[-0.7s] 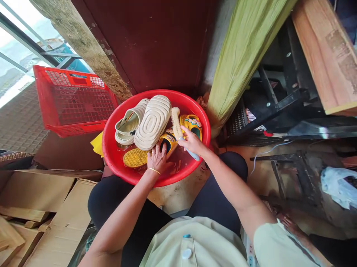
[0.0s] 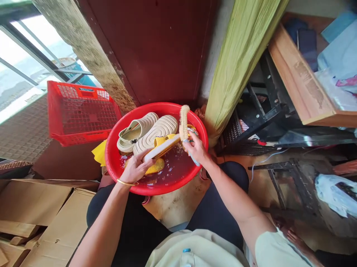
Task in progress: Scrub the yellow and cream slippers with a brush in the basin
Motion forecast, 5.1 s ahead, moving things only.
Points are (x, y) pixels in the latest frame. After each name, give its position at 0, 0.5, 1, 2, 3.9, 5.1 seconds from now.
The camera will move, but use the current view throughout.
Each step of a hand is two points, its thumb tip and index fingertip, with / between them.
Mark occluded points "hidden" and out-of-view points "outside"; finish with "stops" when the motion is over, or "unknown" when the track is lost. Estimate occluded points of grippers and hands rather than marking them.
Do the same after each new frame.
scrub brush with blue handle: (187, 136) (154, 149) (162, 135) (178, 140) (173, 160) (176, 144)
yellow slipper with navy insole: (162, 146) (149, 130) (145, 125) hidden (158, 147) (127, 136)
left hand: (155, 160)/(155, 150) (153, 153)/(155, 149) (150, 151)/(152, 143) unknown
right hand: (184, 143)/(186, 131) (166, 157)/(155, 150) (171, 147)/(160, 139) (178, 148)/(176, 139) (178, 164)/(170, 156) (175, 151)/(171, 140)

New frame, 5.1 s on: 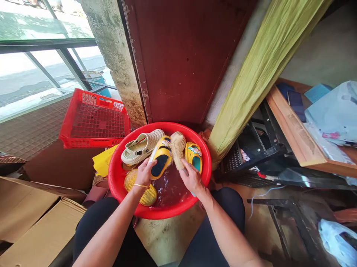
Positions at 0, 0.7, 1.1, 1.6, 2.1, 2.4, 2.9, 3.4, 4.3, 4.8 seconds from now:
scrub brush with blue handle: (182, 165) (165, 180) (174, 177) (185, 174) (173, 188) (174, 188) (175, 186) (179, 183) (183, 161) (170, 165)
yellow slipper with navy insole: (161, 157) (159, 144) (169, 152) (163, 149) (166, 155) stops
yellow child's clog: (142, 189) (142, 189) (142, 189) (142, 189) (152, 190) (152, 192) (165, 190) (163, 181) (168, 146) (157, 137)
left hand: (157, 160)/(157, 158) (153, 157)/(153, 154) (164, 164)/(162, 159) (161, 153)/(156, 145) (140, 190)/(141, 178) (146, 185)/(140, 178) (156, 175)/(149, 179) (157, 174)/(152, 166) (155, 146)/(153, 148) (156, 145)/(151, 139)
right hand: (181, 172)/(177, 160) (165, 183)/(159, 173) (171, 175)/(167, 166) (183, 177)/(180, 167) (175, 197)/(168, 191) (176, 194)/(169, 186) (176, 196)/(170, 187) (178, 192)/(171, 182) (174, 165)/(184, 152) (164, 169)/(169, 155)

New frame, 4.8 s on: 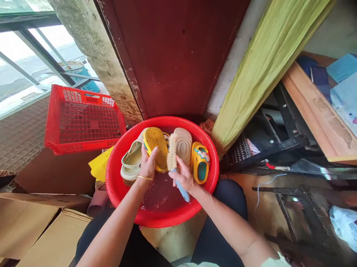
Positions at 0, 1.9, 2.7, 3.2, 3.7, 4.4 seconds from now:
scrub brush with blue handle: (175, 167) (181, 159) (181, 154) (168, 188) (187, 154) (164, 180)
yellow child's clog: (156, 148) (171, 166) (170, 159) (151, 151) (164, 155) (131, 145)
left hand: (156, 147)/(149, 139) (176, 164)/(168, 153) (156, 156)/(166, 157) (143, 144)/(154, 142) (154, 151)/(162, 149) (126, 141)/(136, 137)
right hand: (168, 174)/(172, 156) (181, 168)/(179, 155) (183, 166)/(180, 154) (172, 197)/(165, 184) (184, 158)/(184, 147) (171, 190)/(164, 179)

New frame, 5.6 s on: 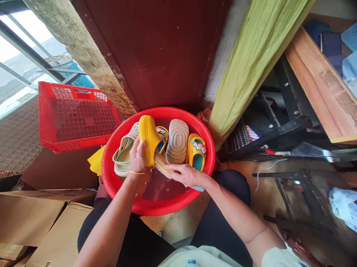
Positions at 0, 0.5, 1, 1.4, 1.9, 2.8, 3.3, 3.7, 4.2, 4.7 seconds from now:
scrub brush with blue handle: (170, 172) (197, 157) (205, 142) (208, 140) (194, 147) (178, 167) (174, 166) (174, 164) (173, 170) (169, 167)
yellow child's clog: (149, 139) (150, 135) (167, 134) stops
yellow slipper with teal insole: (196, 152) (196, 152) (196, 152) (198, 162) (163, 159) (158, 161) (160, 163) (160, 170) (158, 182) (149, 182)
left hand: (146, 141)/(149, 139) (157, 148)/(145, 133) (167, 134)/(163, 130) (196, 157)/(193, 155) (154, 156)/(153, 154) (152, 169)/(152, 156) (157, 171)/(155, 155) (160, 175)/(157, 164) (157, 175)/(158, 165) (150, 173)/(155, 166)
right hand: (171, 176)/(164, 167) (194, 159)/(191, 149) (204, 146)/(202, 135) (208, 144)/(205, 134) (194, 154)/(190, 141) (181, 173)/(174, 168) (177, 171)/(171, 165) (180, 171)/(172, 163) (177, 179)/(169, 175) (175, 177)/(168, 168)

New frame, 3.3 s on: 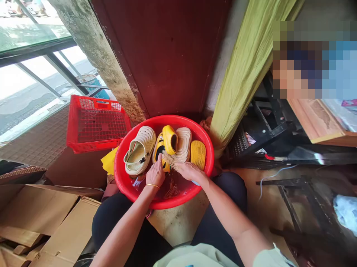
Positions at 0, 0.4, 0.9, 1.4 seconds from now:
yellow slipper with teal insole: (163, 163) (163, 169) (161, 181) (154, 179)
left hand: (160, 170)/(159, 156) (163, 175)/(161, 165) stops
right hand: (179, 170)/(173, 165) (181, 171)/(175, 164) (178, 177)/(171, 174) (176, 175)/(171, 167)

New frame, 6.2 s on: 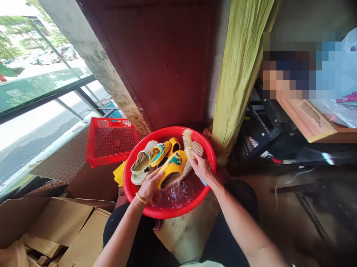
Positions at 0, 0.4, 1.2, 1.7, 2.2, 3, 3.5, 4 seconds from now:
scrub brush with blue handle: (191, 156) (167, 170) (175, 167) (168, 176) (186, 170) (179, 184) (183, 178) (182, 188)
yellow child's clog: (172, 168) (175, 166) (173, 172) (177, 169) (175, 175) (164, 162) (169, 164) (168, 166)
left hand: (166, 173)/(169, 166) (172, 176)/(173, 170) (173, 184)/(176, 175) (176, 183)/(176, 174) (172, 172)/(176, 173) (161, 168)/(163, 165) (169, 171)/(168, 168) (164, 166)/(171, 167)
right hand: (192, 161)/(190, 152) (175, 178)/(169, 170) (180, 177)/(176, 169) (176, 185)/(170, 177) (185, 172)/(184, 164) (181, 189)/(174, 182) (175, 175)/(173, 170) (181, 191)/(175, 185)

